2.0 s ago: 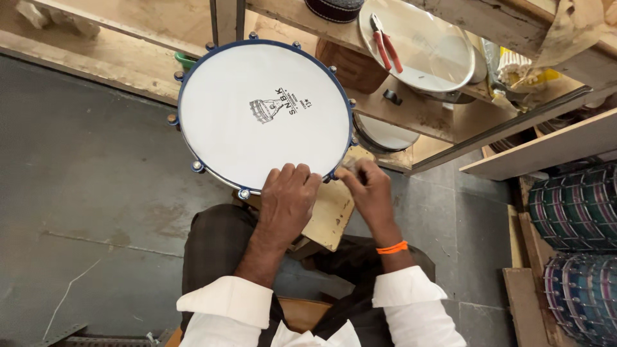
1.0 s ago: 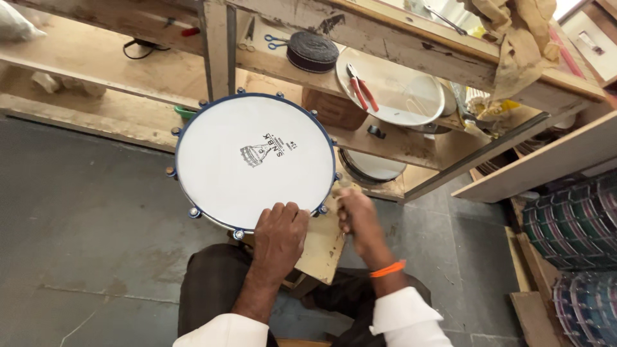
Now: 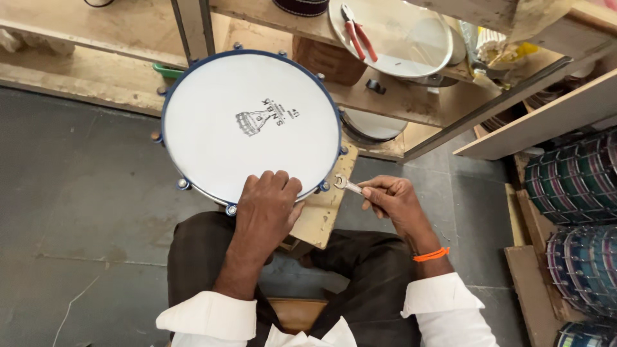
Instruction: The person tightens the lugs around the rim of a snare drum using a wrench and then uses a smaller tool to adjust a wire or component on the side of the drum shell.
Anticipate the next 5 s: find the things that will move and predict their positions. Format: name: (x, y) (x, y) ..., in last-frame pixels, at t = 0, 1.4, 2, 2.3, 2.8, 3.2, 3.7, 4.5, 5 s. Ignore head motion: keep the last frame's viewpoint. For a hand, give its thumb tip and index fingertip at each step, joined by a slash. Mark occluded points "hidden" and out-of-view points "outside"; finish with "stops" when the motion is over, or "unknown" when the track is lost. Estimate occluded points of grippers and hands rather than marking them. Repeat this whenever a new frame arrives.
snare drum with white head and blue rim: (252, 128) (251, 126) (248, 125) (246, 124) (249, 126) (248, 126) (247, 127) (239, 128) (243, 123)
silver open-ended wrench: (364, 193) (356, 206) (317, 211) (354, 208) (351, 203) (339, 221) (352, 197) (354, 191) (353, 203)
left hand: (301, 203)/(294, 190) (297, 200)/(295, 190) (295, 200)/(298, 193) (296, 197)/(295, 191) (298, 195)/(296, 192) (299, 195)/(298, 191) (296, 195)/(297, 192) (296, 202)/(294, 191) (285, 200)/(282, 188)
right hand: (364, 190)/(359, 188) (353, 199)/(343, 204) (322, 200)/(313, 205) (350, 195)/(341, 203) (342, 190)/(339, 203) (340, 198)/(332, 207) (344, 187)/(345, 200) (361, 172)/(348, 177) (353, 195)/(349, 196)

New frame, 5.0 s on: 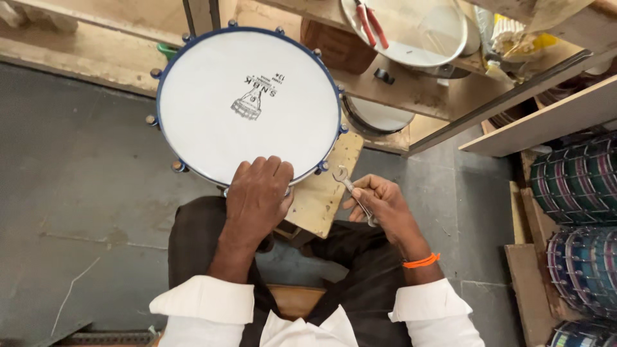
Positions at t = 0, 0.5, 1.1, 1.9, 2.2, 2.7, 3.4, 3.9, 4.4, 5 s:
silver open-ended wrench: (357, 196) (352, 186) (341, 203) (358, 174) (349, 185) (349, 200) (339, 200) (352, 199) (355, 182) (348, 195)
right hand: (357, 188)/(352, 189) (348, 177)/(348, 184) (340, 191)/(333, 201) (351, 171)/(353, 180) (343, 184)/(345, 194) (346, 182)/(337, 192) (335, 181)/(332, 192) (347, 182)/(341, 193) (342, 174)/(349, 187) (348, 177)/(339, 188)

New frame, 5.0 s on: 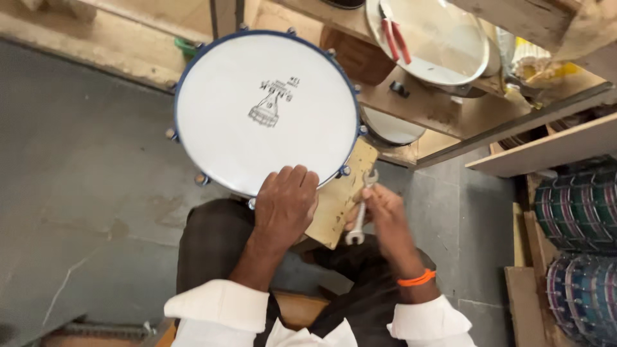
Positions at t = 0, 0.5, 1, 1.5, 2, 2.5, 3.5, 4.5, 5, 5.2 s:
snare drum with white head and blue rim: (267, 115) (268, 114) (265, 110) (257, 107) (269, 117) (286, 123) stops
silver open-ended wrench: (362, 207) (367, 197) (331, 203) (376, 169) (391, 203) (387, 217) (341, 223) (338, 222) (378, 224) (380, 214)
left hand: (311, 189)/(309, 189) (311, 190)/(311, 187) (313, 190)/(312, 190) (298, 182)/(297, 175) (314, 190)/(311, 194) (320, 202)/(318, 206) stops
right hand: (364, 189)/(353, 199) (359, 181)/(356, 195) (337, 183)/(326, 192) (378, 154)/(365, 154) (389, 195)/(381, 197) (384, 206)/(379, 213) (347, 212)/(335, 219) (345, 206)/(334, 218) (372, 208)/(365, 221) (372, 202)/(367, 217)

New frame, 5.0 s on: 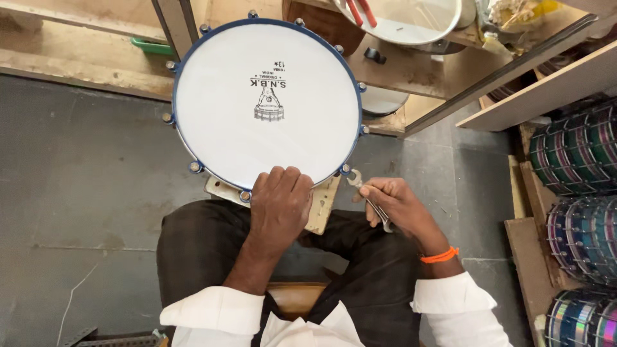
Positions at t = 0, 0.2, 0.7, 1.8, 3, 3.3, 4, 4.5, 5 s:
silver open-ended wrench: (372, 200) (373, 191) (361, 201) (371, 192) (375, 197) (372, 184) (363, 195) (368, 192) (353, 199)
right hand: (364, 185)/(359, 200) (364, 180)/(361, 195) (353, 182)/(350, 194) (370, 185)/(363, 196) (371, 186)/(362, 198) (364, 176)/(361, 192) (377, 177)/(358, 188) (362, 181)/(358, 195) (346, 182)/(338, 196)

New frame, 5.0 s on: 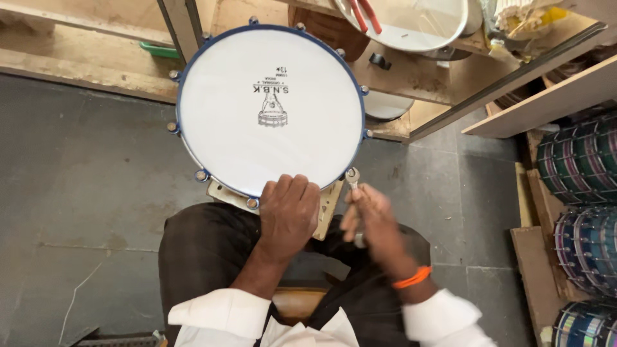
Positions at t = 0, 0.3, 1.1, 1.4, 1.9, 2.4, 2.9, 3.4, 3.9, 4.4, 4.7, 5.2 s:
silver open-ended wrench: (357, 206) (350, 188) (394, 176) (380, 183) (366, 175) (360, 173) (363, 174) (359, 181) (385, 211) (377, 187) (375, 180) (361, 214)
left hand: (314, 192)/(311, 199) (316, 189)/(314, 189) (307, 191)/(310, 184) (310, 192)/(311, 187) (315, 194)/(318, 189) (312, 197)/(318, 187) (314, 199)/(318, 189) (312, 198)/(315, 186) stops
right hand: (349, 190)/(342, 204) (353, 168)/(341, 179) (394, 158)/(384, 160) (364, 184)/(362, 176) (352, 177)/(358, 169) (350, 177)/(359, 169) (353, 178)/(360, 172) (352, 179)/(360, 172) (385, 214)/(379, 197) (379, 184)/(375, 180) (376, 177)/(369, 175) (358, 202)/(344, 204)

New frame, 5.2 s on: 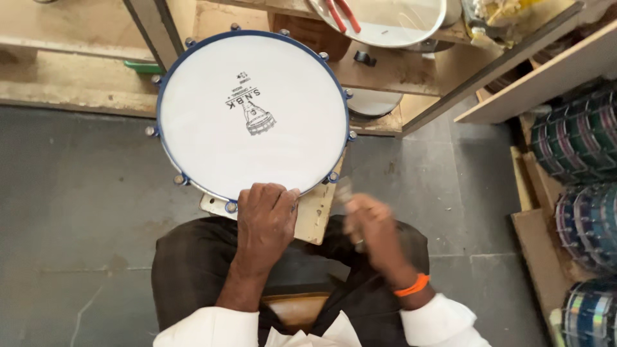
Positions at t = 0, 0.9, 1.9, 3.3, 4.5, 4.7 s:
silver open-ended wrench: (352, 214) (366, 188) (365, 189) (365, 188) (366, 194) (367, 186)
right hand: (347, 202)/(334, 205) (361, 184)/(360, 191) (359, 179)/(356, 189) (364, 184)/(359, 187) (363, 188)/(354, 198) (362, 182)/(356, 193)

